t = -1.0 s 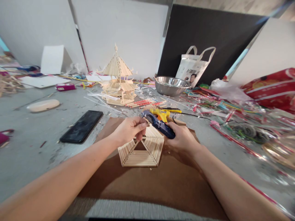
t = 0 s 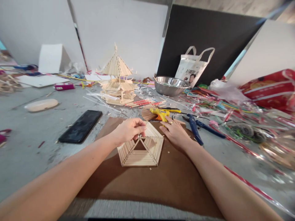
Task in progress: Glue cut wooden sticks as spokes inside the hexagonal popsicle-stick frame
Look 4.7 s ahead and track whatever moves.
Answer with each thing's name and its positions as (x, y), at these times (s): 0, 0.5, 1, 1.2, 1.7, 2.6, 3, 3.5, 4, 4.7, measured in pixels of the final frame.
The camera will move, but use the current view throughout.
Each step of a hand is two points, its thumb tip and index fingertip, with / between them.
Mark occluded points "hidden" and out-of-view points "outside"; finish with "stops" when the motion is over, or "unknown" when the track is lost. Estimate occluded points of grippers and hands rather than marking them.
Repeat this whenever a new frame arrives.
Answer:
yellow hot glue gun: (162, 115) (169, 120) (174, 112) (175, 111) (176, 110) (164, 132) (164, 132) (164, 133) (170, 126) (170, 125)
short cut wooden stick: (145, 127) (144, 136) (141, 149) (141, 149) (143, 145) (137, 119) (137, 119) (137, 118) (141, 119) (142, 120)
left hand: (148, 128)/(145, 129) (146, 139)/(145, 140) (144, 148)/(144, 148) (143, 149)/(144, 150) (144, 145)/(143, 145) (139, 116)/(137, 118) (139, 116)/(137, 119) (139, 117)/(137, 119) (144, 121)/(141, 121) (145, 123)/(143, 122)
right hand: (162, 127)/(160, 122) (174, 128)/(174, 123) (176, 126)/(176, 122) (176, 125)/(176, 121) (175, 118)/(176, 118) (159, 138)/(164, 140) unknown

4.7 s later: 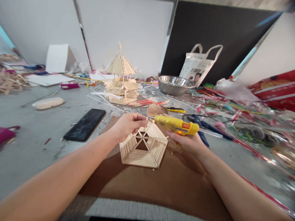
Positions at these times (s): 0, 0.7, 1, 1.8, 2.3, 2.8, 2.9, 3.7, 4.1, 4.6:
yellow hot glue gun: (177, 126) (181, 125) (185, 120) (183, 121) (183, 122) (182, 122) (182, 122) (181, 122) stops
short cut wooden stick: (146, 120) (145, 120) (146, 136) (144, 149) stops
left hand: (148, 122)/(146, 122) (147, 123)/(145, 123) (147, 138)/(147, 137) (145, 148)/(146, 148) stops
right hand: (167, 132)/(168, 131) (170, 131)/(173, 133) (173, 126)/(177, 131) (171, 127)/(176, 132) (170, 128)/(175, 132) (171, 128)/(174, 132) (171, 128)/(175, 133) (170, 128)/(174, 131) (170, 128)/(174, 132) (169, 129)/(172, 131)

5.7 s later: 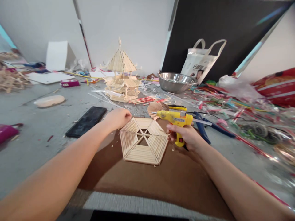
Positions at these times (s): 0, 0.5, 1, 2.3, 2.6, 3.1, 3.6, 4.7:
short cut wooden stick: hidden (123, 120) (121, 123) (147, 142) stops
left hand: (130, 117)/(130, 119) (123, 120)/(119, 123) (120, 125)/(119, 127) (143, 143)/(145, 143) stops

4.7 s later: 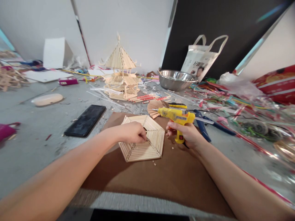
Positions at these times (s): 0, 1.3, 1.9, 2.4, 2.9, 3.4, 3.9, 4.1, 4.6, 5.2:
blue pipe cutter: (202, 121) (202, 121) (202, 120) (212, 107) (191, 106) (188, 109) (166, 120) (165, 121) stops
yellow hot glue gun: (178, 118) (172, 115) stops
short cut wooden stick: (146, 141) (147, 137) (147, 122) (147, 116) (152, 116) (160, 129) (149, 114) (148, 114) (147, 115) (147, 116)
left hand: (144, 141)/(146, 143) (147, 138)/(147, 138) (149, 124)/(148, 124) (147, 117)/(147, 118) (152, 118)/(152, 122) (161, 129)/(159, 133) (152, 114)/(149, 121) (154, 114)/(148, 122) (153, 116)/(151, 122) (152, 117)/(149, 125)
right hand: (169, 124)/(170, 125) (175, 116)/(177, 124) (195, 121)/(202, 123) (204, 108)/(210, 107) (192, 117)/(185, 110) (179, 127)/(172, 119) (168, 133)/(168, 114) (167, 134)/(166, 115) (169, 135)/(166, 117) (170, 136)/(166, 117)

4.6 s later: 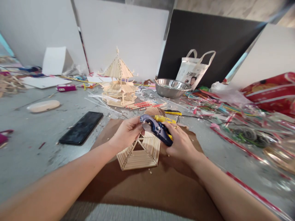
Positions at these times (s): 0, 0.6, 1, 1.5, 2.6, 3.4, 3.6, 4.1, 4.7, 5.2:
left hand: (148, 124)/(146, 130) (147, 125)/(144, 132) (147, 125)/(144, 133) (147, 125)/(144, 133) (145, 130)/(144, 135) (146, 128)/(144, 136) (145, 127)/(145, 134) (143, 129)/(147, 129) stops

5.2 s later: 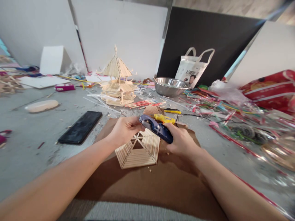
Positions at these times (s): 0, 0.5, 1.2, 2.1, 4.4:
blue pipe cutter: (158, 128) (157, 128) (190, 115) (195, 126) (195, 126)
left hand: (144, 128)/(146, 127) (145, 128)/(146, 128) (146, 127)/(146, 128) (146, 125)/(144, 127) (139, 116)/(136, 123)
right hand: (164, 140)/(161, 128) (165, 139)/(161, 130) (184, 122)/(198, 114) (170, 125)/(172, 123) unknown

